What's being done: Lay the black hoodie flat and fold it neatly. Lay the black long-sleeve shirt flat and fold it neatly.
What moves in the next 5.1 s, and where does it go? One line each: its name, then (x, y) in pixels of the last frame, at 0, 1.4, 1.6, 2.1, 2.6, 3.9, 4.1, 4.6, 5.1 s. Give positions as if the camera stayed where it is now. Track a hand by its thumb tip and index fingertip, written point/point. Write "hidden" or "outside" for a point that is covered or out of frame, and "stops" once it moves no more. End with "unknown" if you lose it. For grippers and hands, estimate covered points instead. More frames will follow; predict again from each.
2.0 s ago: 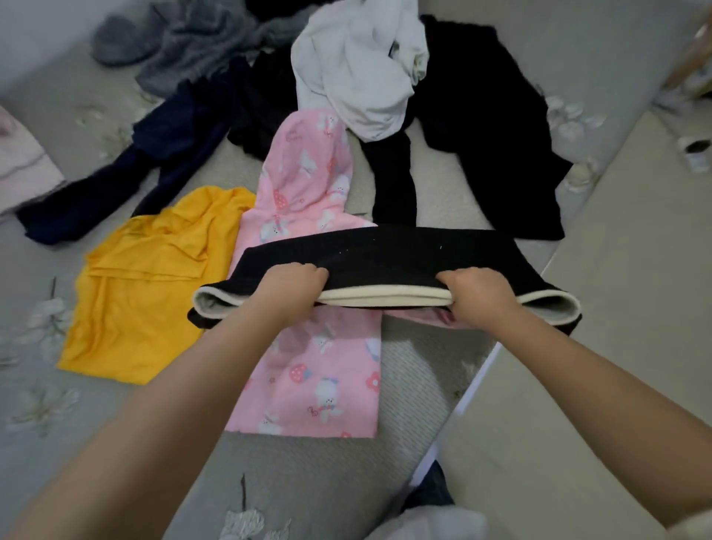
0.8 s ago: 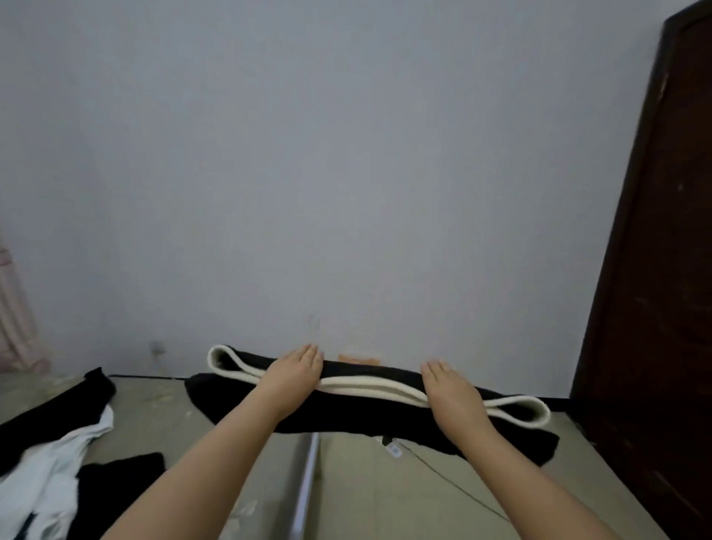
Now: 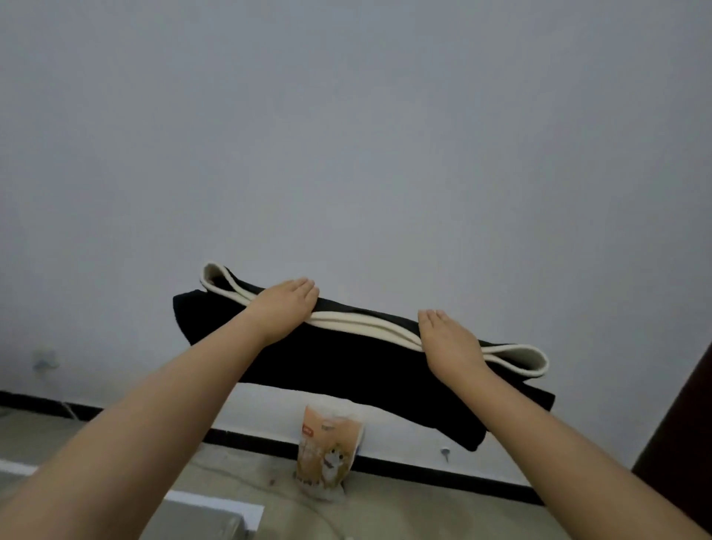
black hoodie with cream lining: (365, 351) (33, 267) outside outside outside outside stops
left hand: (304, 297)/(322, 274) outside outside outside outside outside outside outside outside
right hand: (431, 333)/(418, 305) (82, 229)/(63, 224) (5, 225)/outside outside outside outside outside outside outside

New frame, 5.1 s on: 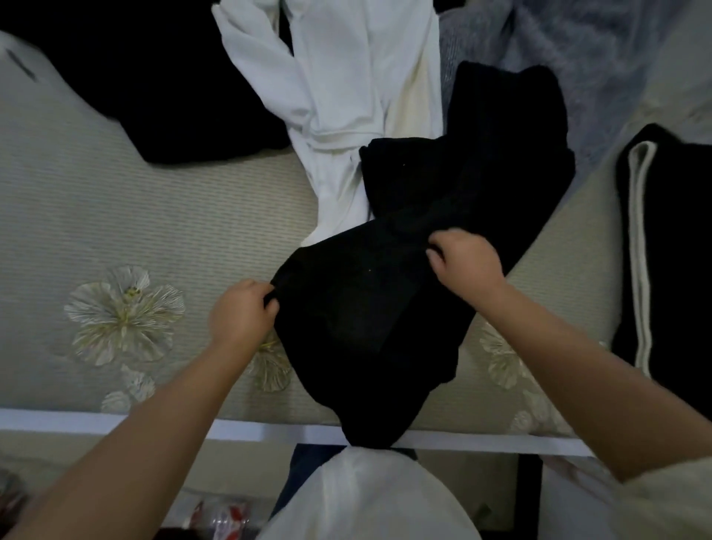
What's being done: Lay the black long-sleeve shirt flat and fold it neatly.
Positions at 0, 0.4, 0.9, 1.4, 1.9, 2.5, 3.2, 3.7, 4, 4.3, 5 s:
black long-sleeve shirt: (417, 262) (412, 260) outside hidden (411, 260) (407, 252) (346, 271) (343, 323) (337, 316) (354, 310) (321, 314)
left hand: (266, 295)/(266, 289) (259, 279)/(267, 273) unknown
right hand: (428, 247)/(432, 237) (451, 232)/(453, 233) unknown

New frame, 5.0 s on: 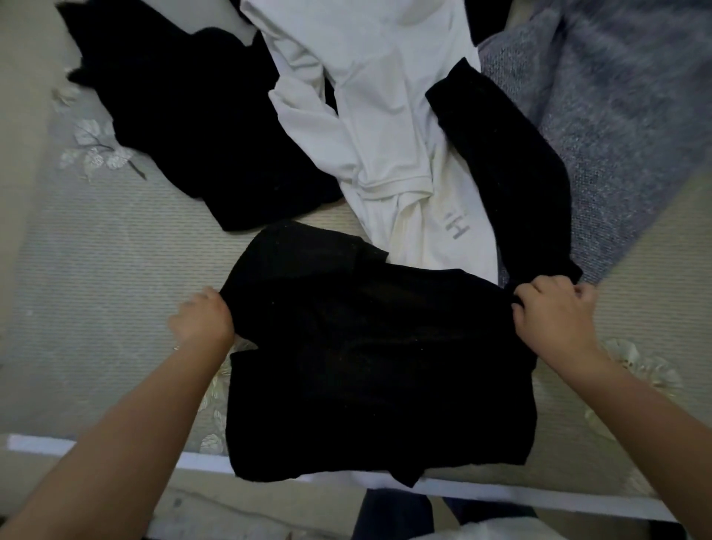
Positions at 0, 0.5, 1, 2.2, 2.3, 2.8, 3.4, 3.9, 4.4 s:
black long-sleeve shirt: (384, 362) (390, 363) (398, 358) hidden hidden hidden hidden hidden hidden
left hand: (209, 314)/(202, 297) (304, 246)/(307, 224) (335, 263)/(344, 230) unknown
right hand: (527, 313)/(530, 307) (527, 310)/(528, 304) (520, 296)/(515, 290) unknown

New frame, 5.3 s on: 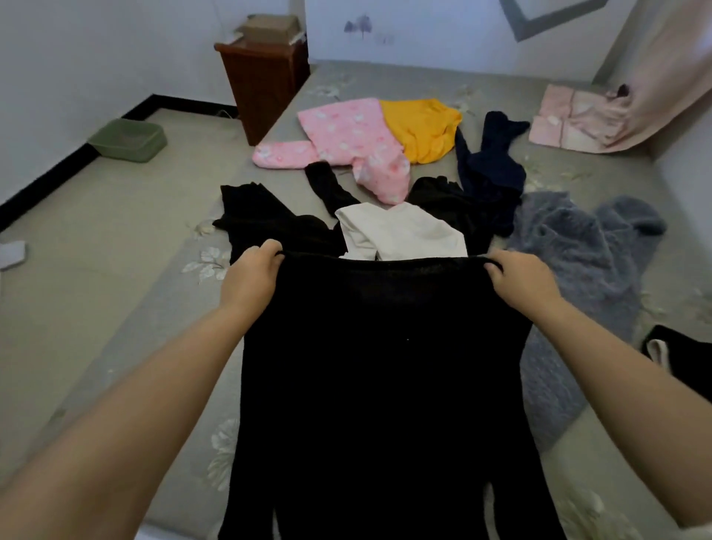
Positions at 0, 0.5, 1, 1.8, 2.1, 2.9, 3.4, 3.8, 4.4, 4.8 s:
black long-sleeve shirt: (384, 412) (375, 341) (379, 357) (373, 366) (351, 373) (384, 390) (383, 382) (376, 379) (374, 364) (373, 358)
left hand: (278, 250)/(276, 254) (312, 247)/(311, 248) (323, 271)/(320, 271) (260, 474)/(262, 483) (227, 492)/(231, 494) (349, 346)/(353, 335) (311, 311)/(316, 312) (301, 297)/(295, 284) (297, 289)/(304, 286) (275, 282)/(276, 277)
right hand: (488, 259)/(491, 264) (448, 247)/(455, 255) (435, 271)/(444, 270) (330, 423)/(329, 398) (328, 424)/(328, 395) (431, 399)/(435, 386) (404, 367)/(393, 358) (458, 351)/(446, 337) (466, 332)/(469, 324) (454, 316)/(458, 307)

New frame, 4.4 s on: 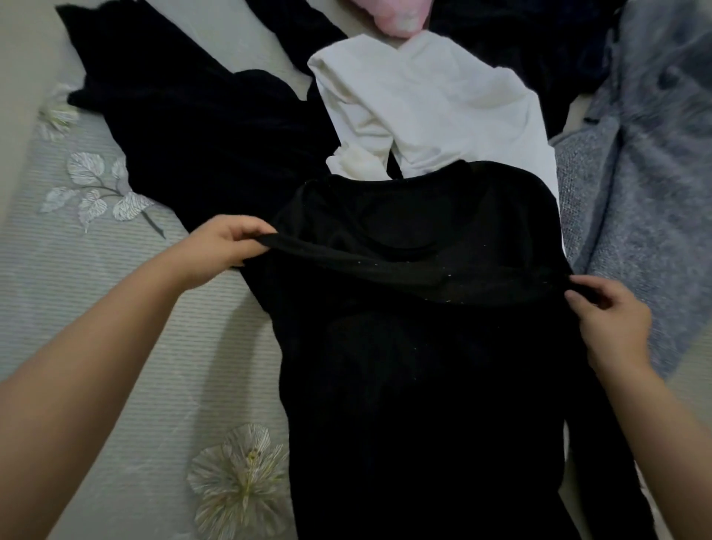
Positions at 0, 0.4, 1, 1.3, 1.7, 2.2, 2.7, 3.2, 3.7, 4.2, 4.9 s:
black long-sleeve shirt: (428, 367) (419, 350) (419, 354) (419, 364) (416, 350) (415, 359) (413, 344) (466, 423) (409, 363) (406, 347) (409, 342)
left hand: (271, 244)/(284, 244) (225, 223)/(225, 211) (276, 319)/(276, 318) (310, 331)/(291, 336) (283, 252)/(277, 261) (408, 365)/(409, 321) (463, 430)/(459, 379) (417, 383)/(410, 336) (209, 357)/(195, 324) (287, 287)/(289, 284) (264, 285)/(266, 288)
right hand: (567, 292)/(567, 276) (549, 267)/(552, 247) (534, 275)/(532, 249) (519, 294)/(524, 282) (537, 244)/(540, 233) (593, 397)/(615, 381) (643, 500)/(633, 482) outside (358, 299)/(365, 280) (492, 297)/(478, 278) (554, 232)/(541, 228)

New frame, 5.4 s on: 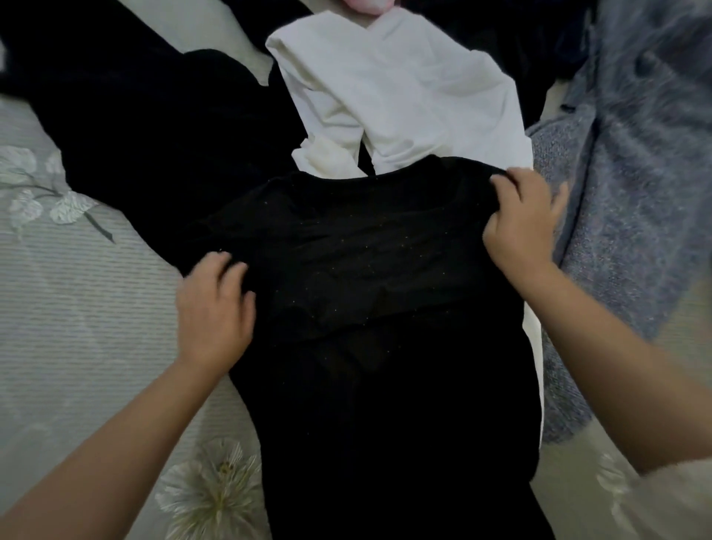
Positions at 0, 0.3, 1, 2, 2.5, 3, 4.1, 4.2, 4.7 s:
black long-sleeve shirt: (384, 345) (390, 351) (385, 360) (387, 375) (393, 400) (386, 410) (388, 370) (383, 367) (380, 377)
left hand: (247, 287)/(230, 268) (299, 346)/(271, 302) outside outside outside outside outside outside outside
right hand: (509, 217)/(499, 185) (461, 289)/(465, 254) outside/(501, 538) outside/(510, 537) outside outside outside outside outside

